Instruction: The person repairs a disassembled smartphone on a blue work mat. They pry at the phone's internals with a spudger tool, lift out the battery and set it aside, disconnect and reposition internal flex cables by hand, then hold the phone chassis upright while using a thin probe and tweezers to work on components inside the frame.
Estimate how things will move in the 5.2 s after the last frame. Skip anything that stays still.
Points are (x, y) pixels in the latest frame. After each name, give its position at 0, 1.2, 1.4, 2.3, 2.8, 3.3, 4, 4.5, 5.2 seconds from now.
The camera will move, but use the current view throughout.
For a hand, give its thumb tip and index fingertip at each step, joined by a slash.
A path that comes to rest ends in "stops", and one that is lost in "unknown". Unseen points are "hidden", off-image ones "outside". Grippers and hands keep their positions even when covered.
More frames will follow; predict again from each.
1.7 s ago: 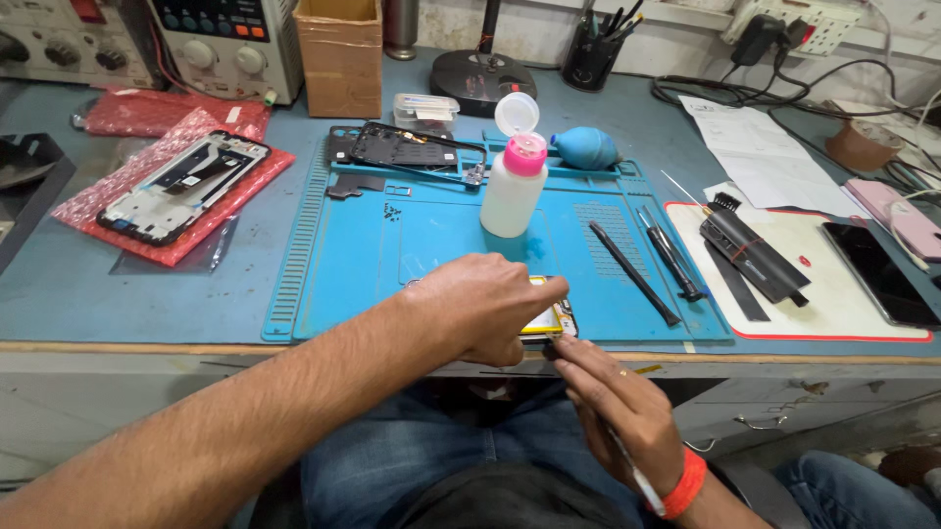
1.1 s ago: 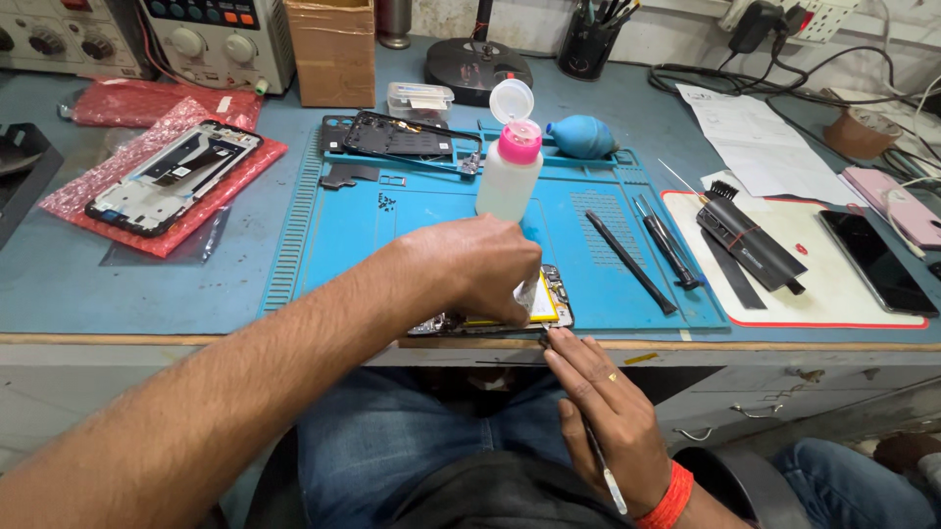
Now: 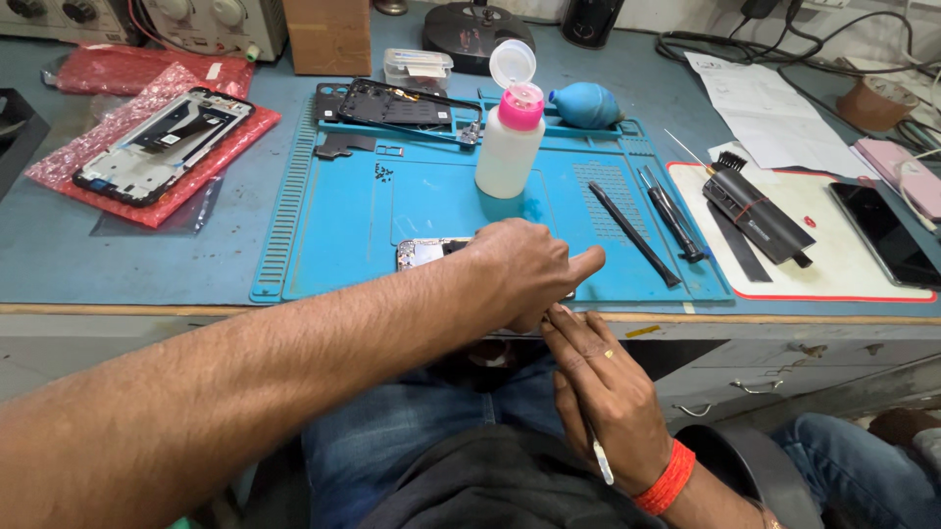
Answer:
opened smartphone chassis: (459, 264) (491, 275) (489, 276) (497, 275) (496, 273) (496, 273) (496, 274) (497, 271) (494, 236)
thin metal-tipped pry tool: (588, 423) (605, 401) (616, 398) (588, 410) (586, 419) (586, 422) (584, 413) (675, 333) (635, 131)
left hand: (529, 312)/(571, 259) (455, 288)/(457, 254) (455, 327)/(463, 262) (469, 315)/(477, 254) (470, 313)/(475, 253) (471, 313)/(477, 251) (487, 319)/(491, 245) (498, 304)/(493, 244) (527, 247)/(537, 204)
right hand: (564, 370)/(546, 321) (581, 366)/(559, 322) (589, 370)/(561, 326) (574, 377)/(554, 331) (573, 382)/(552, 331) (570, 380)/(552, 330) (575, 380)/(553, 334) (610, 315)/(591, 298) (591, 169)/(591, 165)

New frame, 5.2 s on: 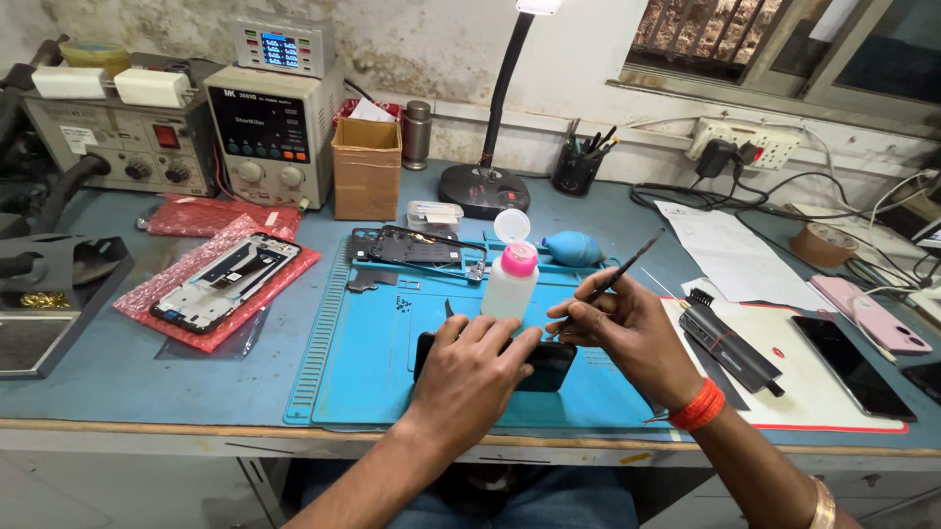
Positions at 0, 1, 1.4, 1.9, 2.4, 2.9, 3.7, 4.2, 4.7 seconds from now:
thin metal-tipped pry tool: (615, 275) (601, 285) (595, 273) (601, 279) (602, 286) (596, 276) (597, 279) (608, 312) (596, 292)
right hand: (579, 304)/(580, 300) (562, 315)/(570, 306) (570, 294)/(573, 291) (561, 311)/(568, 304) (560, 317)/(569, 309) (559, 311)/(566, 305) (560, 315)/(568, 309) (561, 342)/(572, 336) (561, 332)/(566, 322)

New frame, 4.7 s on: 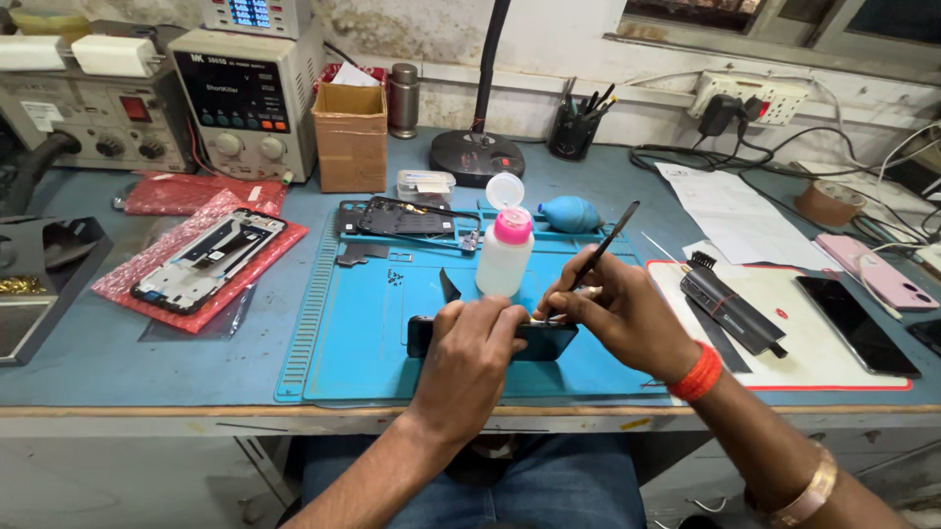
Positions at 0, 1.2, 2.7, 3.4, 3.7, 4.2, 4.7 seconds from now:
opened smartphone chassis: (493, 338) (510, 393) (516, 376) (518, 371) (518, 374) (514, 377) (504, 377)
yellow-edged phone battery: hidden (525, 387) (528, 367) stops
thin metal-tipped pry tool: (594, 257) (622, 484) (669, 404) (653, 372) (665, 373) (618, 386) hidden
black plastic spudger: (629, 340) (629, 340) (617, 327) (795, 198) (827, 226) (618, 313) (553, 315)
left hand: (520, 342)/(523, 313) (505, 439)/(507, 343) (509, 399)/(503, 332) (516, 391)/(504, 332) (515, 395)/(503, 337) (518, 403)/(504, 341) (521, 402)/(504, 335)
right hand: (558, 299)/(564, 289) (583, 466)/(602, 451) (625, 342)/(635, 324) (761, 216)/(765, 202) (869, 208)/(849, 213) (598, 353)/(600, 324) (540, 349)/(545, 327)

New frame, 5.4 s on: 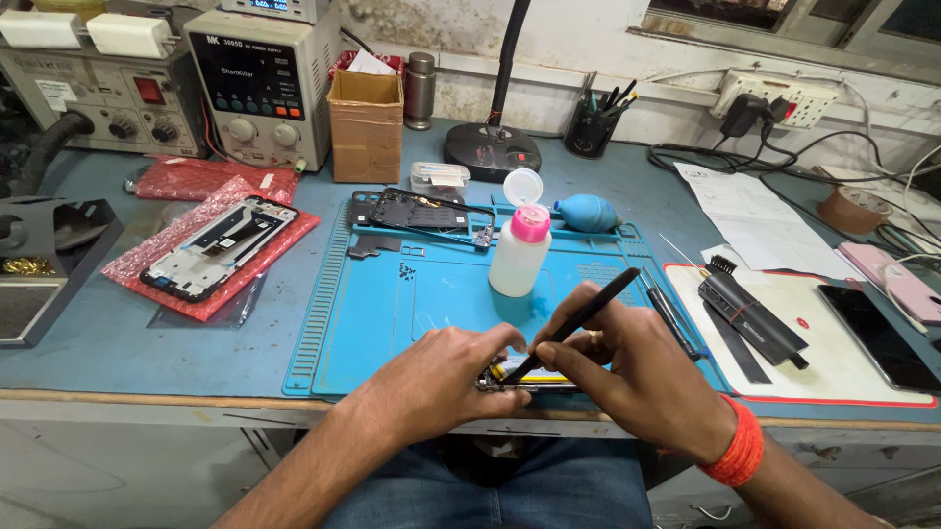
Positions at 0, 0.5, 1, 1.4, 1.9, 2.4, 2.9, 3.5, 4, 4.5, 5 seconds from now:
yellow-edged phone battery: (532, 370) (516, 373) (516, 365) (517, 357) (519, 362) (531, 361) (523, 354) (526, 354) stops
black plastic spudger: (570, 325) (576, 345) (578, 356) (578, 372) (586, 372) (610, 458) (618, 419) (608, 445) (607, 412) (599, 446) (601, 402)
left hand: (528, 404)/(514, 349) (523, 403)/(512, 371) (522, 392)/(517, 360) (520, 384)/(517, 354) (525, 403)/(520, 362) (499, 400)/(529, 299) (494, 386)/(523, 282) (500, 391)/(530, 286) (502, 399)/(520, 310) (507, 409)/(514, 307) (512, 406)/(515, 320)
right hand: (545, 356)/(552, 343) (550, 373)/(554, 362) (548, 380)/(554, 366) (547, 376)/(547, 362) (549, 383)/(554, 372) (550, 418)/(560, 406) (559, 391)/(560, 375) (548, 404)/(559, 390) (555, 397)/(553, 387) (541, 419)/(547, 406) (559, 400)/(566, 381)

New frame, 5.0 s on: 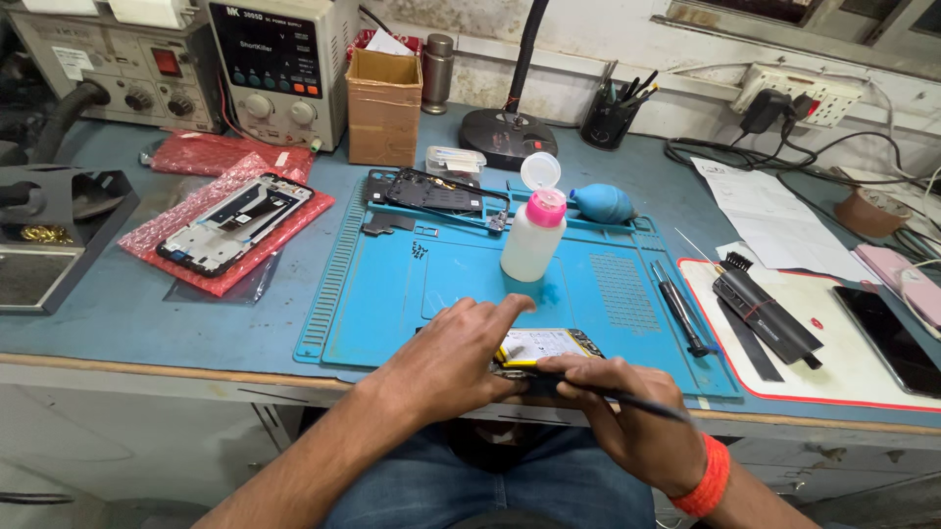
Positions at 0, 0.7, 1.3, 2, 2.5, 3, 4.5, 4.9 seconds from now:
opened smartphone chassis: (518, 356) (511, 341) (512, 327) (514, 323) (515, 322) (513, 340) (519, 355) (509, 352)
yellow-edged phone battery: (540, 347) (520, 331) (518, 312) (518, 309) (517, 305) (515, 323) (527, 340) (521, 340)
black plastic spudger: (610, 394) (573, 346) (569, 295) (569, 276) (564, 272) (586, 297) (603, 352) (632, 403)
left hand: (520, 394)/(527, 308) (494, 352)/(521, 289) (499, 343)/(521, 283) (497, 345)/(524, 288) (489, 342)/(522, 274) (521, 373)/(524, 276) (532, 390)/(539, 295) (527, 382)/(532, 302)
right hand: (568, 390)/(576, 371) (536, 346)/(541, 336) (534, 321)/(535, 309) (530, 309)/(534, 297) (527, 303)/(531, 291) (546, 331)/(539, 319) (557, 358)/(562, 344) (554, 377)/(564, 362)

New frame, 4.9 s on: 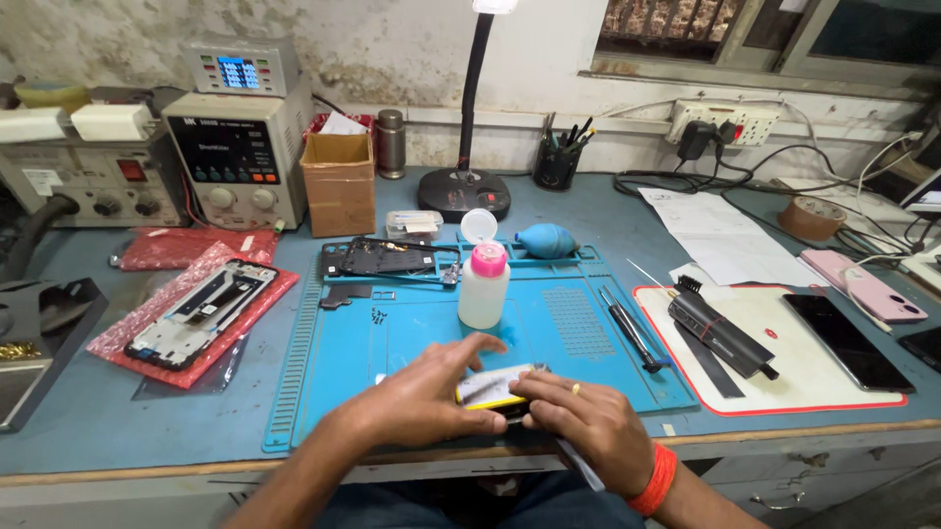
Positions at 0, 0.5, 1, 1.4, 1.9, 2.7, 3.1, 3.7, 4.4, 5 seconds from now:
yellow-edged phone battery: (496, 388) (500, 391) (497, 394) (497, 384) (496, 378) (496, 365) (496, 360) (497, 350) stops
black plastic spudger: (566, 445) (605, 361) (563, 348) (563, 348) (563, 348) (563, 348) (563, 348) hidden hidden hidden
left hand: (504, 429)/(503, 347) (492, 435)/(498, 358) (491, 434)/(490, 350) (495, 433)/(491, 337) (498, 427)/(486, 330) (497, 432)/(476, 321) (500, 429)/(477, 319) (503, 432)/(477, 315) (500, 431)/(462, 298) (500, 433)/(455, 294)
right hand: (531, 420)/(537, 404) (587, 354)/(585, 347) (522, 432)/(504, 375) (521, 411)/(508, 377) (524, 398)/(514, 373) (525, 369)/(516, 362) (526, 361)/(516, 355) (520, 338)/(521, 340) (518, 326)/(514, 331) (512, 317)/(504, 323)

